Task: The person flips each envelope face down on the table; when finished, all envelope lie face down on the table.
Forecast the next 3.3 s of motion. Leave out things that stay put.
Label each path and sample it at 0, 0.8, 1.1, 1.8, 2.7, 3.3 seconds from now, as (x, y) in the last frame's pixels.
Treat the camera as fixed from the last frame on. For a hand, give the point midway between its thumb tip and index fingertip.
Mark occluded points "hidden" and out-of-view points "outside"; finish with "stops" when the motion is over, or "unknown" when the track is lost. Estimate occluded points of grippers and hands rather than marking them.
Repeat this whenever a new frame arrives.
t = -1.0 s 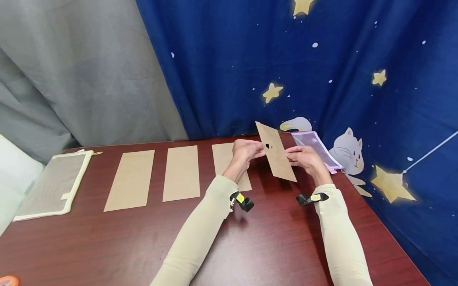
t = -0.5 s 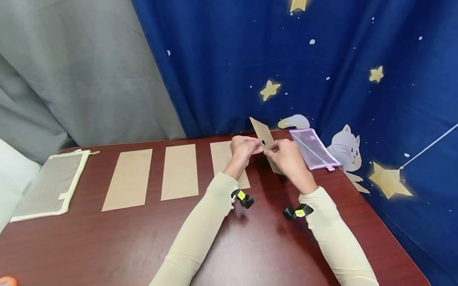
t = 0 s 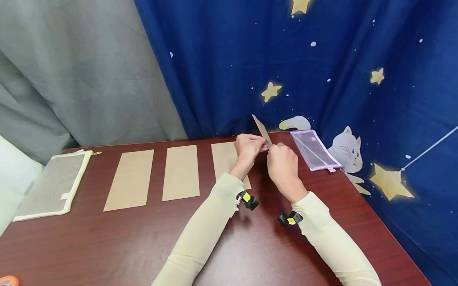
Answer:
brown paper envelope: (267, 141) (265, 141) (265, 142) (272, 135) (271, 158) (270, 161)
left hand: (261, 141) (255, 147) (254, 145) (251, 138) (254, 158) (252, 162)
right hand: (269, 153) (273, 147) (274, 144) (286, 137) (284, 159) (280, 162)

